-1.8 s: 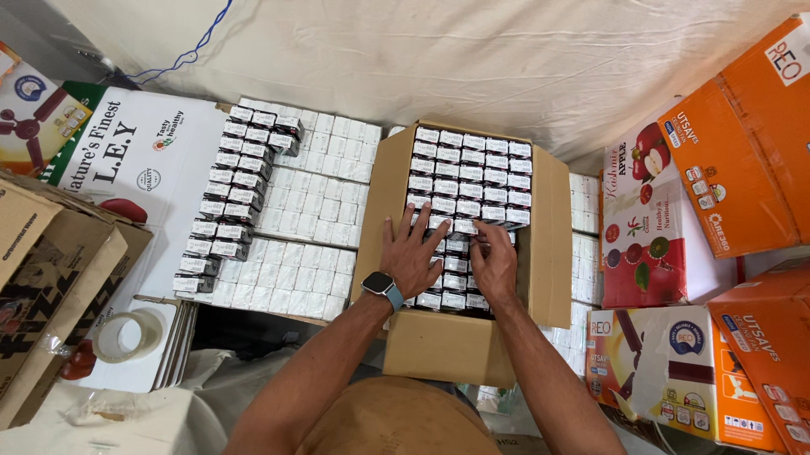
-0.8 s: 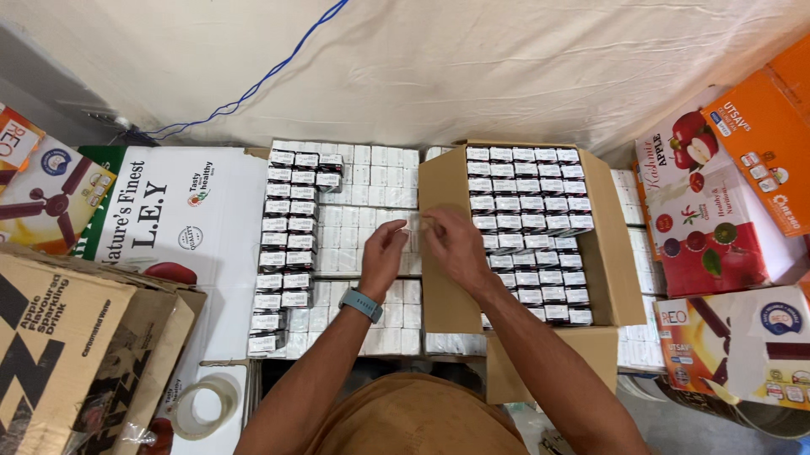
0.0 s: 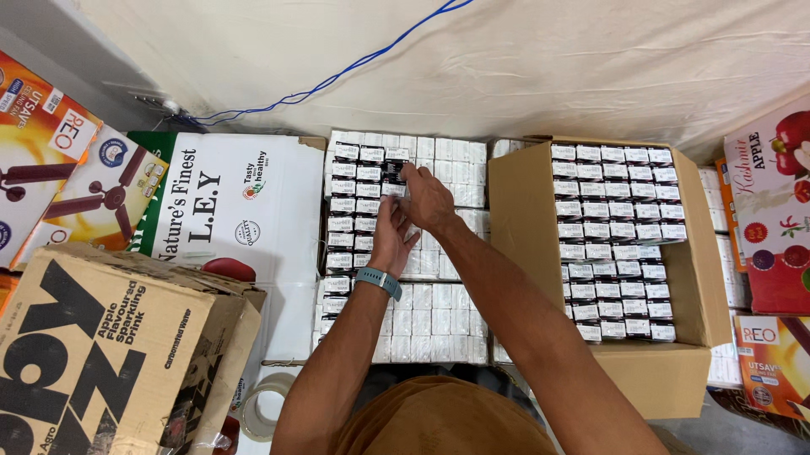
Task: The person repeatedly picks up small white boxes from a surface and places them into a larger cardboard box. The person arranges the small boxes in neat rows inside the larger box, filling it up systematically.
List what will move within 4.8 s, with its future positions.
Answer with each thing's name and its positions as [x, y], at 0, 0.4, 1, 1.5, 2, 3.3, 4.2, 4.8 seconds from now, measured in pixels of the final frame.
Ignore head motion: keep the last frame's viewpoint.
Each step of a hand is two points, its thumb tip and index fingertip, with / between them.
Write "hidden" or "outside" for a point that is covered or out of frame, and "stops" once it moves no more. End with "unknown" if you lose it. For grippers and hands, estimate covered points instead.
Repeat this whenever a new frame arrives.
small black drink carton with white top: [394, 188] [412, 191] [512, 226] [644, 245] [639, 244] [622, 247] [652, 247] [652, 247]
left hand: [386, 193]/[395, 194] [391, 198]/[393, 199] [506, 231]/[502, 215] [632, 281]/[636, 245] [608, 291]/[629, 251] [614, 279]/[622, 238] [407, 192]/[396, 184] [398, 189]/[388, 182]
right hand: [402, 202]/[403, 177] [406, 202]/[419, 185] [527, 224]/[527, 203] [665, 260]/[670, 227] [658, 261]/[662, 234] [653, 262]/[657, 233] [416, 191]/[410, 178] [409, 190]/[402, 174]

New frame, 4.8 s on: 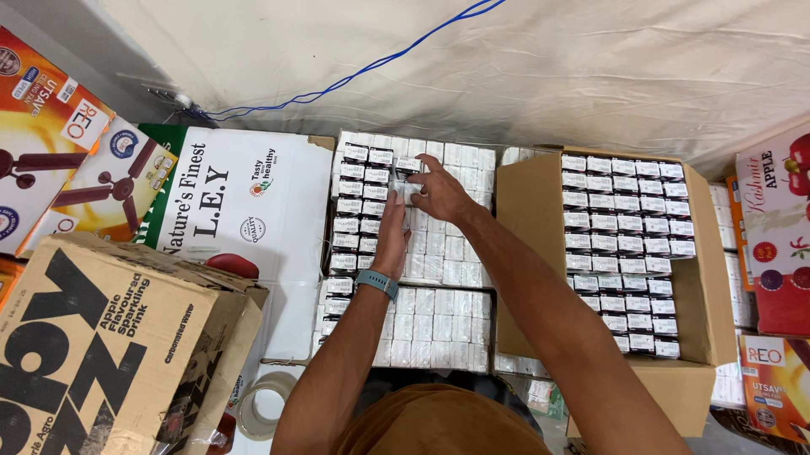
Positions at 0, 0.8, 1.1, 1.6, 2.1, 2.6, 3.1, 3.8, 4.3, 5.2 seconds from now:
small black drink carton with white top: [408, 167] [552, 255] [630, 283] [684, 279] [673, 263] [671, 260] [681, 266] stops
small black drink carton with white top: [364, 306] [364, 306] [364, 306] [364, 306] [364, 306] [364, 306] [364, 306] [364, 306] [364, 306] [404, 321]
left hand: [402, 197]/[392, 188] [546, 273]/[539, 242] [616, 302]/[607, 267] [655, 315]/[666, 276] [632, 309]/[661, 273] [630, 310]/[658, 274] [649, 316]/[671, 277] [466, 322]/[467, 309] [373, 336]/[367, 319] [408, 322]/[405, 320]
right hand: [413, 197]/[406, 180] [567, 277]/[569, 284] [644, 308]/[659, 263] [688, 296]/[687, 269] [672, 274]/[674, 265] [669, 279]/[673, 248] [673, 293]/[680, 253] [483, 324]/[477, 298] [385, 322]/[376, 296] [416, 338]/[406, 305]

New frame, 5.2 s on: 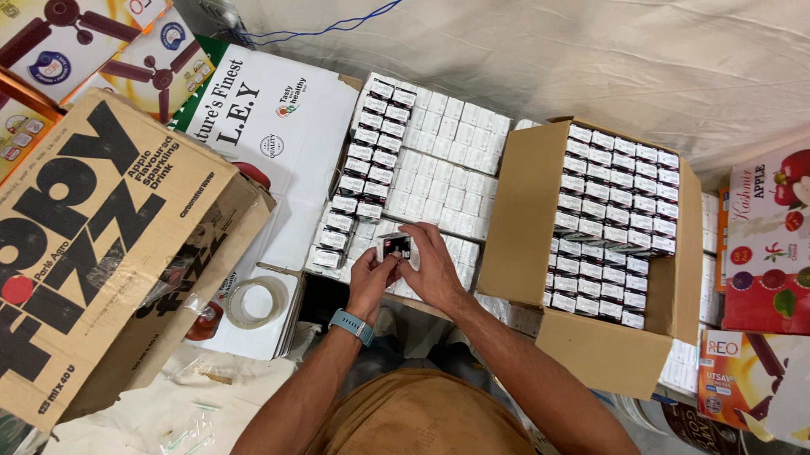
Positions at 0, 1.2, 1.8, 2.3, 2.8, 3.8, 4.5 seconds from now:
small black drink carton with white top: [395, 246] [563, 244] [562, 233] stops
small black drink carton with white top: [370, 211] [370, 211] [370, 211] [370, 211] [370, 211] [374, 218] [396, 222]
left hand: [397, 253]/[395, 254] [565, 271]/[564, 241] [558, 277]/[562, 245] [538, 265]/[542, 238] [470, 254]/[473, 230] [388, 263]/[362, 222] [383, 249]/[379, 230]
right hand: [403, 260]/[400, 227] [560, 257]/[569, 234] [555, 247]/[572, 230] [556, 250]/[571, 243] [540, 237]/[542, 228] [385, 239]/[381, 213] [403, 232]/[406, 210]

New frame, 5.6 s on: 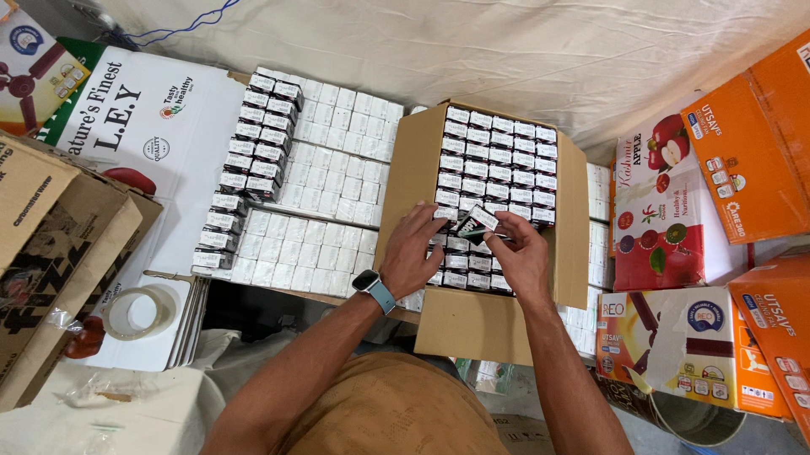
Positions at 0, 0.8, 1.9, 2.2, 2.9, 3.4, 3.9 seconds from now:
small black drink carton with white top: [261, 186] [261, 186] [261, 186] [261, 186] [261, 186] [262, 198] [329, 206]
left hand: [438, 246]/[446, 222] [448, 257]/[452, 218] [382, 233]/[368, 201] [317, 229]/[309, 217] [260, 210]/[255, 204] [254, 207]/[252, 203] [324, 217]/[321, 198]
right hand: [487, 237]/[498, 214] [478, 230]/[477, 213] [425, 223]/[422, 201] [361, 231]/[353, 213] [276, 209]/[278, 183] [261, 208]/[267, 190] [331, 205]/[337, 184]

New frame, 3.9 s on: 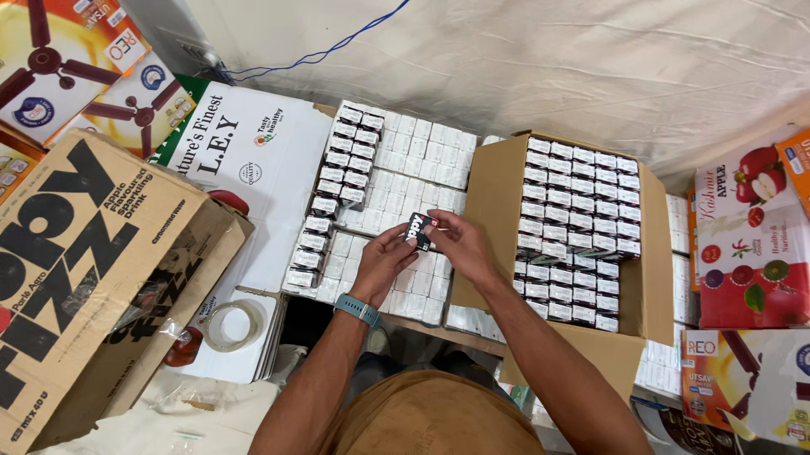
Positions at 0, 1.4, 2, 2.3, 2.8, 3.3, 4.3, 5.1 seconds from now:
small black drink carton with white top: [419, 231] [576, 250] stops
small black drink carton with white top: [352, 196] [352, 196] [352, 196] [352, 196] [352, 196] [352, 196] [355, 207] [462, 231]
left hand: [417, 242]/[410, 223] [550, 284]/[562, 244] [549, 283]/[562, 241] [553, 283]/[558, 235] [482, 259]/[464, 224] [390, 245]/[372, 224] [355, 215]/[347, 213] [449, 230]/[459, 231]
right hand: [426, 231]/[429, 211] [582, 262]/[587, 245] [578, 263]/[584, 249] [593, 265]/[591, 250] [515, 255]/[512, 238] [399, 238]/[392, 215] [358, 219]/[365, 203] [467, 234]/[474, 214]

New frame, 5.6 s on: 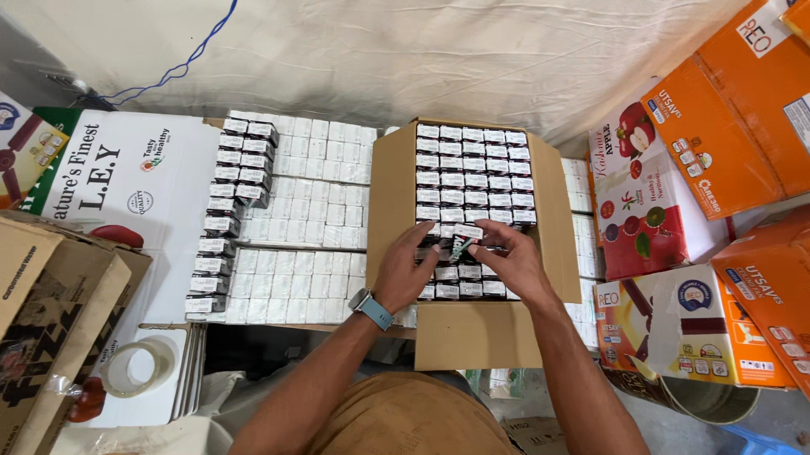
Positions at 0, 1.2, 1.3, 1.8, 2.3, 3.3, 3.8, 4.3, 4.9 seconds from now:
small black drink carton with white top: [464, 239] [499, 230] stops
small black drink carton with white top: [251, 193] [251, 193] [251, 193] [251, 193] [251, 193] [251, 193] [251, 202] [248, 206] [265, 205]
left hand: [437, 243]/[434, 219] [467, 270]/[476, 238] [466, 271]/[475, 238] [457, 261]/[460, 234] [351, 254]/[352, 240] [246, 216]/[247, 211] [244, 216]/[245, 214] [248, 227]/[250, 226] [253, 230]/[257, 230]
right hand: [471, 252]/[478, 225] [506, 243]/[505, 228] [507, 243]/[505, 226] [513, 242]/[509, 227] [388, 237]/[387, 223] [271, 214]/[274, 193] [261, 215]/[263, 199] [268, 221]/[271, 201] [261, 217]/[274, 199]

